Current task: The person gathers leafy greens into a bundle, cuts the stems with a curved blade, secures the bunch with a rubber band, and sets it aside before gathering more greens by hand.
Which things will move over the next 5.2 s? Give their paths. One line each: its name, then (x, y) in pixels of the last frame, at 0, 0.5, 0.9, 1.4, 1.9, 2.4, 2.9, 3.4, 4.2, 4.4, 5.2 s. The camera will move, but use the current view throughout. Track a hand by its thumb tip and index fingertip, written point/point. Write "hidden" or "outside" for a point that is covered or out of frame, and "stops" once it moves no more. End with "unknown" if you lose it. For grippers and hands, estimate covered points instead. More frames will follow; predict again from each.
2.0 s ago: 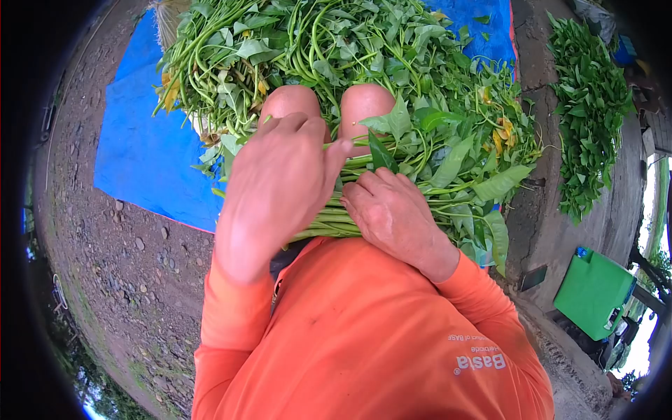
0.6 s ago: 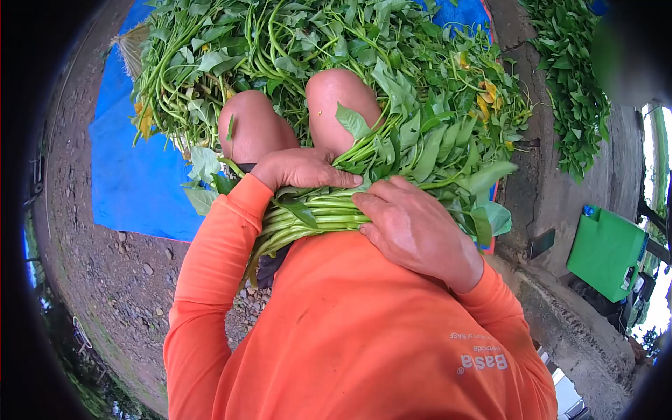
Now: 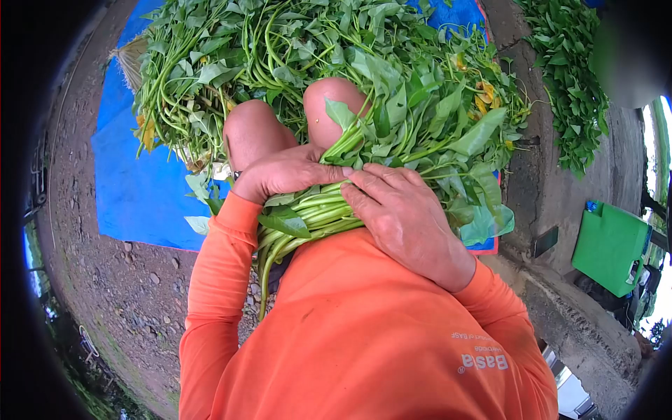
bundle of leafy green stems: (357, 184) (342, 172) (341, 171) (352, 164) (325, 173) (307, 174) (310, 177) (322, 181) (323, 192) (311, 198) (348, 188)
left hand: (353, 172)/(358, 174) (329, 151)/(318, 140) (327, 161)/(325, 137) (328, 157)/(322, 138) (332, 152)/(323, 139) (332, 153)/(324, 136) (320, 156)/(336, 146) (304, 189)/(337, 138) (300, 195)/(297, 139) (217, 163)/(200, 142) (316, 193)/(313, 151)
right hand: (367, 211)/(354, 186) (366, 209)/(345, 190) (376, 165)/(369, 139) (475, 89)/(474, 78) (300, 250)/(308, 225) (279, 243)/(288, 223) (297, 176)/(304, 176) (341, 219)/(322, 197) (343, 181)/(306, 130) (349, 183)/(307, 145) (395, 177)/(356, 134)

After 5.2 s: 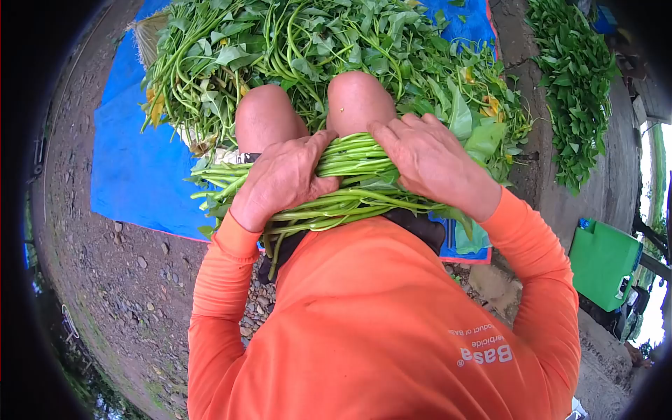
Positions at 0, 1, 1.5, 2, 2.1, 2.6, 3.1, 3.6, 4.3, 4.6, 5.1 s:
bundle of leafy green stems: (362, 176) (373, 184) (337, 195) (354, 191) (355, 190) (357, 158) (342, 142) (337, 119) (189, 20) (214, 192) (330, 205)
left hand: (331, 177)/(332, 137) (352, 217)/(351, 168) (273, 244)/(260, 200) (273, 239)/(267, 196) (271, 241)/(269, 203) (248, 144)/(262, 118) (317, 187)/(304, 149) (207, 109)/(293, 49) unknown
right hand: (408, 170)/(375, 125) (451, 112)/(452, 75) (298, 239)/(285, 192) (316, 225)/(298, 192) (316, 226)/(298, 193) (308, 163)/(297, 118) (310, 152)/(292, 91) (305, 138)/(282, 71) unknown

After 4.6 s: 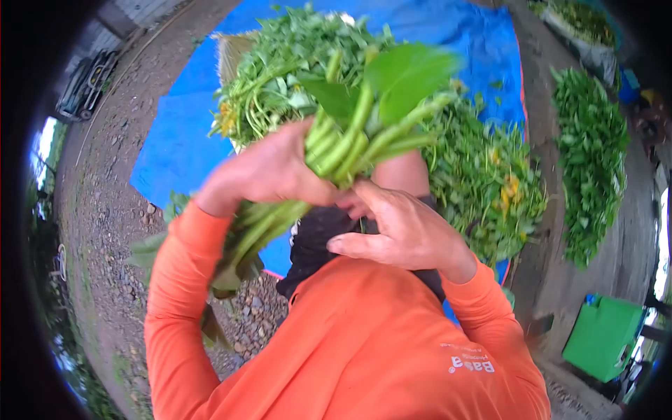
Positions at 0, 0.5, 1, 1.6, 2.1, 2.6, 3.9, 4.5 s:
bundle of leafy green stems: (294, 189) (359, 237) (350, 227) (366, 225) (379, 221) (384, 206) (440, 214) (433, 212)
curved sickle blade: hidden hidden hidden (468, 255) (468, 255) (468, 255) (500, 229) (479, 222)
left hand: (338, 193)/(354, 141) (399, 241)/(400, 205) (396, 238)/(393, 199) (396, 223)/(399, 186) (396, 223)/(410, 199) (396, 220)/(397, 194) (466, 224)/(474, 201) (458, 219)/(467, 196)
right hand: (339, 244)/(347, 196) (443, 226)/(443, 216) (424, 215)/(426, 198) (421, 247)/(420, 239) (410, 180)/(412, 147) (406, 161)/(421, 142) (514, 263)/(505, 255) (503, 253)/(500, 246)

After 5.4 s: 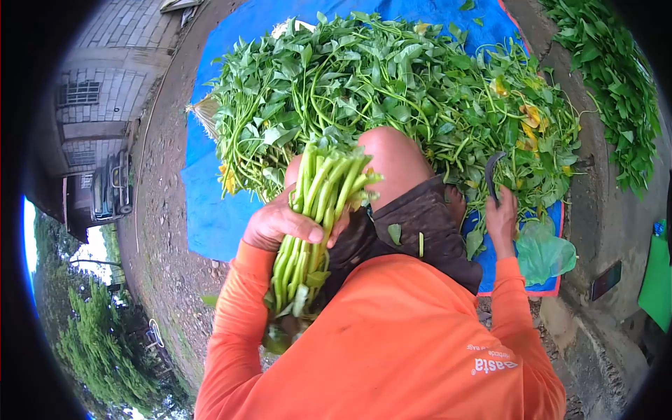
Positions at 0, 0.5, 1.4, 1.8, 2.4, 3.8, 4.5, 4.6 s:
bundle of leafy green stems: (307, 241) (327, 240) (273, 248) (282, 257) (298, 241) (303, 246) (278, 256) (289, 252)
curved sickle blade: (495, 194) (498, 211) stops
left hand: (319, 240)/(353, 192) (340, 232)/(360, 178) (291, 230)/(297, 197) (278, 245)/(297, 207) (301, 233)/(318, 201) (309, 239)/(338, 219) (294, 240)/(303, 213) (301, 241)/(316, 214)
right hand: (491, 197)/(501, 186) (361, 159)/(361, 156) (242, 177)/(253, 141) (297, 221)/(304, 218) (299, 184)/(309, 169) (294, 199)/(318, 148) (326, 130)/(349, 95) (327, 174)/(318, 147)

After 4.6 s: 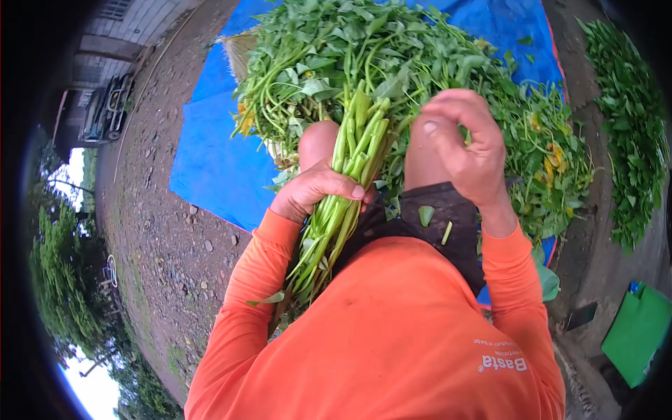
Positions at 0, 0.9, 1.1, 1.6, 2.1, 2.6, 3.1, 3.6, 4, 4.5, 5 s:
bundle of leafy green stems: (336, 205) (371, 211) (372, 208) (383, 211) (206, 125) (193, 148) (416, 206) (429, 211) (430, 214) (435, 210) (451, 215)
green plastic bag: (545, 276) (545, 276) (545, 276) (545, 276) (545, 276) (545, 276) (554, 290) (552, 287) (538, 282) (525, 273) (528, 275)
left hand: (360, 195)/(375, 172) (379, 236)/(406, 200) (381, 230)/(405, 202) (385, 239)/(412, 212) (160, 63)/(176, 52) (185, 104)/(190, 83) (430, 208)/(431, 188) (439, 227)/(439, 204) (436, 229)/(442, 209) (439, 233)/(443, 218) (450, 242)/(455, 227)
right hand: (428, 132)/(430, 103) (532, 81)/(528, 69) (500, 121)/(503, 95) (496, 108)/(493, 103) (500, 141)/(496, 134) (506, 201)/(514, 188) (542, 294)/(540, 291) (533, 282)/(537, 282) (524, 278)/(525, 277) (511, 264)/(511, 264) (518, 267)/(517, 266)

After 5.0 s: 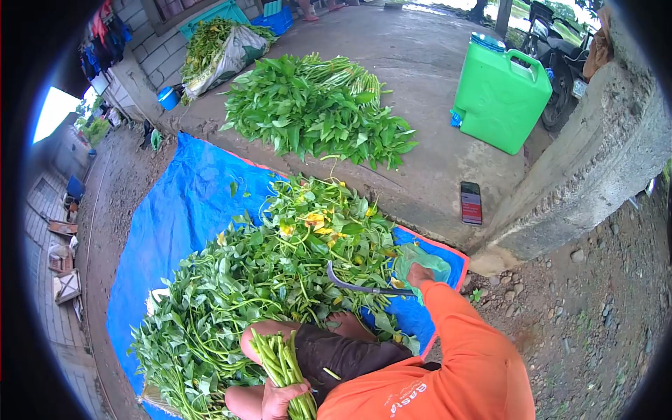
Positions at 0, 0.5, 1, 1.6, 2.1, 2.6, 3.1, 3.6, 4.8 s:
bundle of leafy green stems: (287, 380) (289, 367) (289, 379) (290, 399) (289, 385) (290, 390) (290, 397) (314, 397) (278, 410)
blue rubber band: hidden hidden hidden hidden hidden hidden (264, 361) (297, 347) (275, 375)
left hand: (304, 388)/(302, 376) (304, 378)/(307, 371) (307, 385)/(304, 371) (308, 401)/(302, 380) (307, 390)/(288, 365) (234, 364)/(266, 343) (257, 358)/(259, 370) (289, 351)/(293, 363) (236, 377)/(273, 377)
right hand: (411, 276)/(412, 275) (421, 260)/(420, 262) (432, 264)/(432, 259) (323, 356)/(312, 351) (275, 379)/(258, 351) (280, 384)/(262, 356) (287, 380)/(274, 353) (343, 313)/(324, 314) (288, 327)/(293, 364)

